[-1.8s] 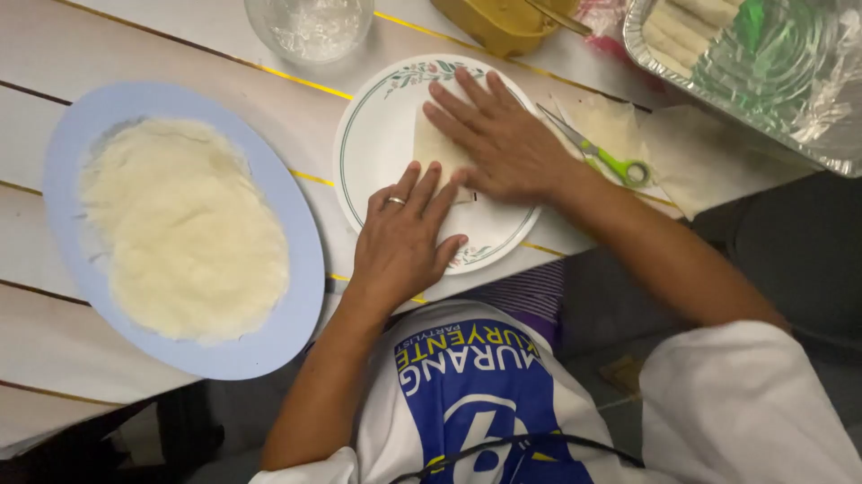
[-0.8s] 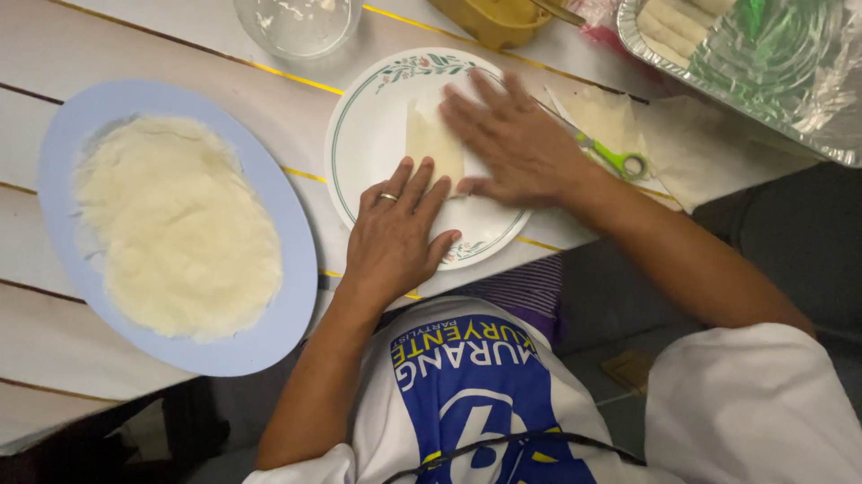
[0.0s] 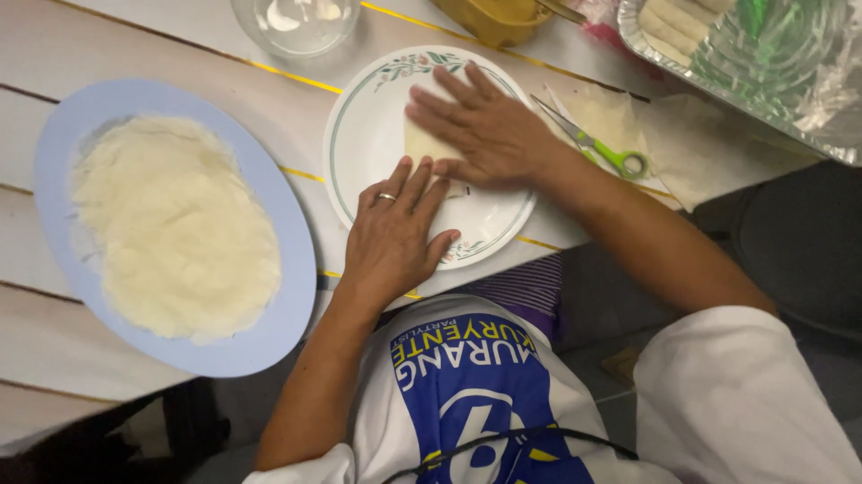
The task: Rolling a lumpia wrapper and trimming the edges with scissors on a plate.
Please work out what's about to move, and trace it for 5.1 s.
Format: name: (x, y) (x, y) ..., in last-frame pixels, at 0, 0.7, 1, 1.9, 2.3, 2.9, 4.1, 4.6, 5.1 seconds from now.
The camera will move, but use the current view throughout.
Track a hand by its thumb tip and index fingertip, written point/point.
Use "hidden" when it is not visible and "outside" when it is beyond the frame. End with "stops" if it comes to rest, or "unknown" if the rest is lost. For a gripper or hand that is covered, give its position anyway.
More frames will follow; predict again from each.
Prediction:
lumpia wrapper roll: (428, 142) (432, 140) (429, 124) (434, 140) stops
left hand: (454, 234)/(446, 175) (455, 233)/(445, 183) (457, 234)/(450, 178) (457, 233)/(447, 176) (457, 237)/(437, 175) (448, 240)/(438, 187) (437, 229)/(437, 188) (428, 221)/(437, 178) (425, 199)/(426, 193)
right hand: (434, 166)/(406, 108) (458, 214)/(438, 139) (441, 208)/(411, 141) (461, 224)/(439, 158) (460, 222)/(441, 159) (464, 229)/(444, 159) (456, 207)/(453, 181) (452, 194)/(450, 188) (448, 196)/(449, 185)

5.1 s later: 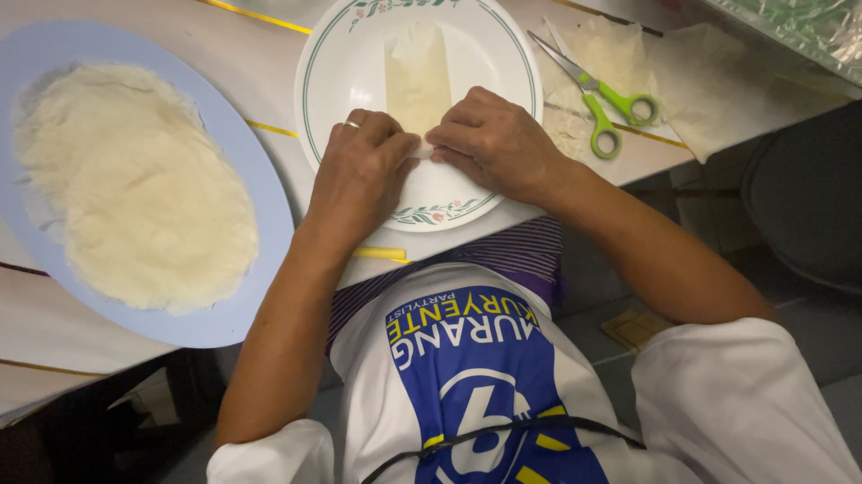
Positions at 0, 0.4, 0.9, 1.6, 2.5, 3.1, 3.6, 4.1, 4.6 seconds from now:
lumpia wrapper roll: (419, 94) (420, 89) (420, 86) (416, 90) (419, 87) (417, 85) (417, 77) stops
left hand: (408, 156)/(407, 149) (413, 147)/(413, 140) (410, 140)/(405, 134) (390, 146)/(396, 117) (403, 130)/(396, 133) (401, 141)/(403, 112) (409, 122)/(404, 121) (403, 117)/(402, 120) (391, 128)/(408, 90)
right hand: (433, 151)/(433, 139) (434, 149)/(433, 139) (437, 146)/(433, 130) (435, 134)/(429, 122) (444, 140)/(439, 124) (433, 131)/(434, 122) (442, 133)/(435, 114) (440, 122)/(437, 114) (432, 115)/(430, 107)

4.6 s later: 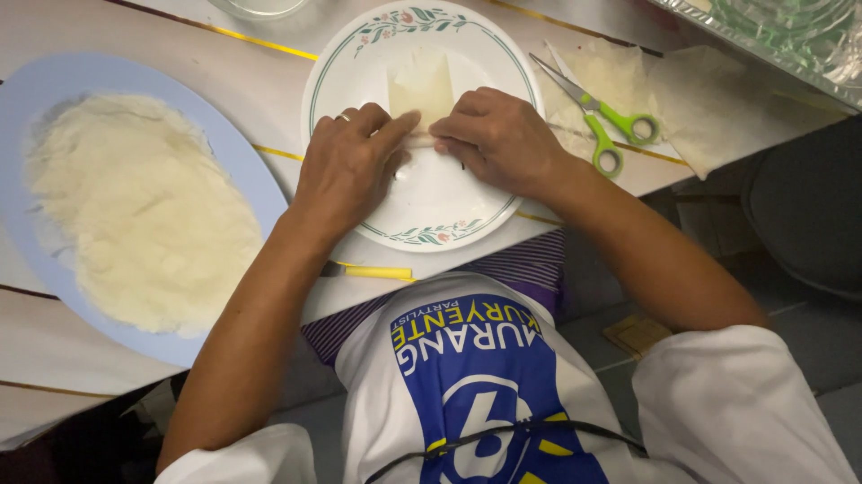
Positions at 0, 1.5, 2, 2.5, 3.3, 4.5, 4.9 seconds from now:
left hand: (396, 151)/(413, 115) (403, 130)/(392, 142) (406, 135)/(403, 130) (404, 136)/(410, 118) (402, 140)/(401, 117) (400, 119)/(403, 115) (402, 118)/(402, 115)
right hand: (437, 140)/(435, 132) (442, 136)/(438, 124) (440, 143)/(438, 122) (439, 132)/(434, 120) (445, 125)/(443, 118) (442, 118)/(435, 108) (444, 120)/(442, 109)

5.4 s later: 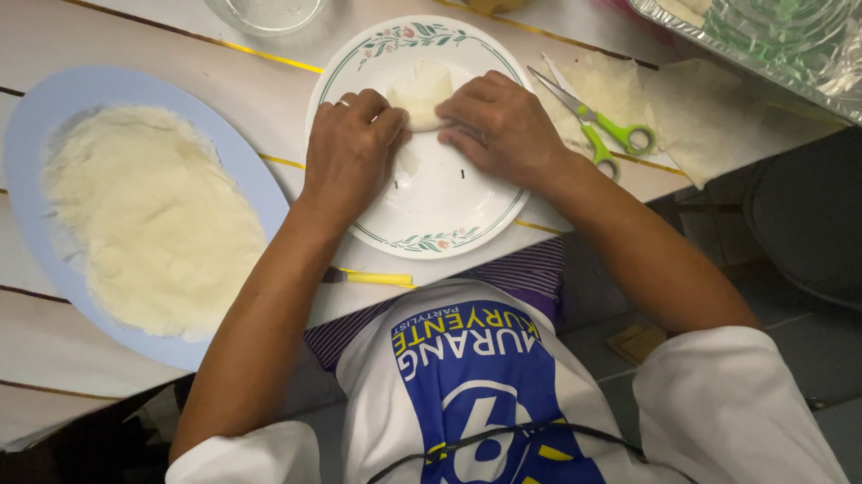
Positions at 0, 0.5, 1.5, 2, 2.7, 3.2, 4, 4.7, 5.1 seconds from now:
lumpia wrapper roll: (422, 108) (421, 106) (415, 105) (421, 102) (418, 97) (420, 91) (420, 71) (420, 64) (427, 100)
left hand: (405, 125)/(393, 128) (406, 123)/(399, 121) (396, 122)/(383, 121) (399, 114)/(397, 108) (399, 112)/(403, 86) (398, 93)/(396, 88) (398, 80)/(399, 63) (405, 71)/(396, 64) (408, 104)/(408, 96)
right hand: (440, 133)/(441, 116) (438, 121)/(432, 113) (435, 114)/(433, 104) (437, 125)/(435, 88) (436, 96)/(431, 93) (434, 100)/(436, 87) (432, 75)/(433, 67) (434, 68)/(435, 57) (441, 114)/(439, 88)

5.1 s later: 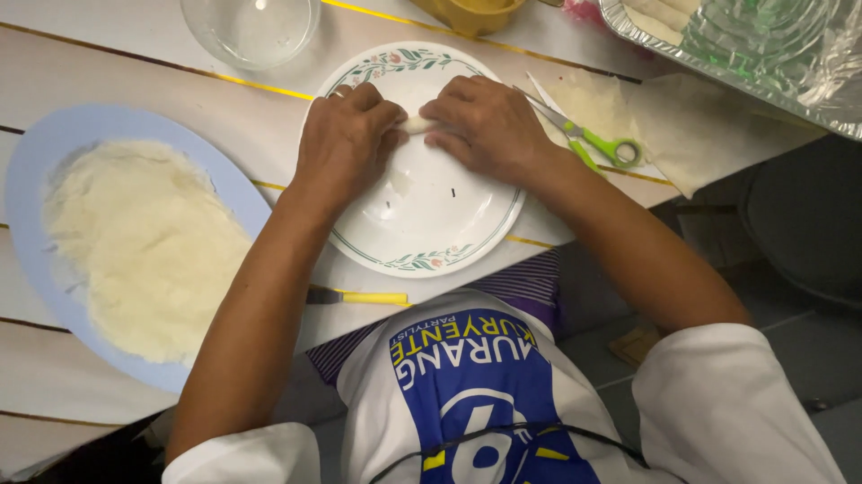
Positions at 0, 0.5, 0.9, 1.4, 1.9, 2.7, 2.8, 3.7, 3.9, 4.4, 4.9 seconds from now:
lumpia wrapper roll: (415, 125) (410, 125) (414, 122) (414, 117) (416, 129) (415, 132) (413, 133) (420, 129) (424, 134) (415, 166) (439, 199)
left hand: (397, 128)/(396, 121) (402, 131)/(386, 132) (417, 129)/(392, 130) (417, 126)/(404, 99) (415, 128)/(400, 132) (411, 135)/(400, 133) (417, 144)/(409, 115) (424, 137)/(409, 126) (413, 142)/(409, 131) (407, 179)/(412, 171) (428, 209)/(432, 190)
right hand: (428, 138)/(425, 113) (422, 128)/(421, 115) (422, 130)/(422, 116) (426, 124)/(426, 111) (423, 138)/(421, 122) (423, 142)/(426, 128) (424, 144)/(426, 132) (425, 143)/(432, 127) (427, 157)/(425, 104) (443, 188)/(441, 114) (443, 213)/(438, 187)

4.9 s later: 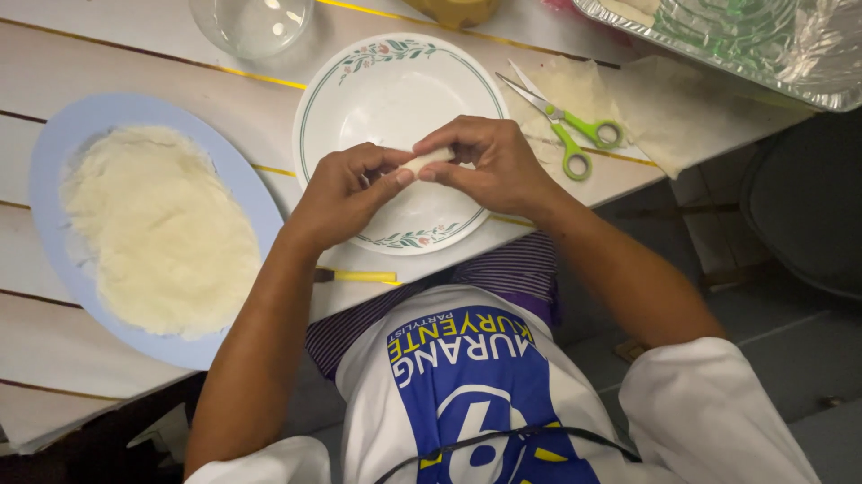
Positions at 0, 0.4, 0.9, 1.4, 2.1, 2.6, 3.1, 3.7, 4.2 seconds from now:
lumpia wrapper roll: (420, 163) (427, 172) (411, 190) (387, 174) (385, 187) (383, 191) (393, 189) (403, 194) (390, 172)
left hand: (410, 173)/(415, 158) (418, 212)/(391, 145) (419, 208)/(406, 164) (400, 184)/(393, 171) (400, 185)/(381, 177) (395, 185)/(383, 183) (403, 190)/(390, 184) (412, 195)/(398, 185) (386, 154)/(384, 163)
right hand: (422, 174)/(417, 149) (443, 168)/(437, 152) (432, 173)/(415, 172) (416, 173)/(404, 161) (393, 190)/(390, 176) (391, 186)/(389, 182) (406, 210)/(410, 172) (417, 210)/(413, 156) (437, 188)/(425, 158)

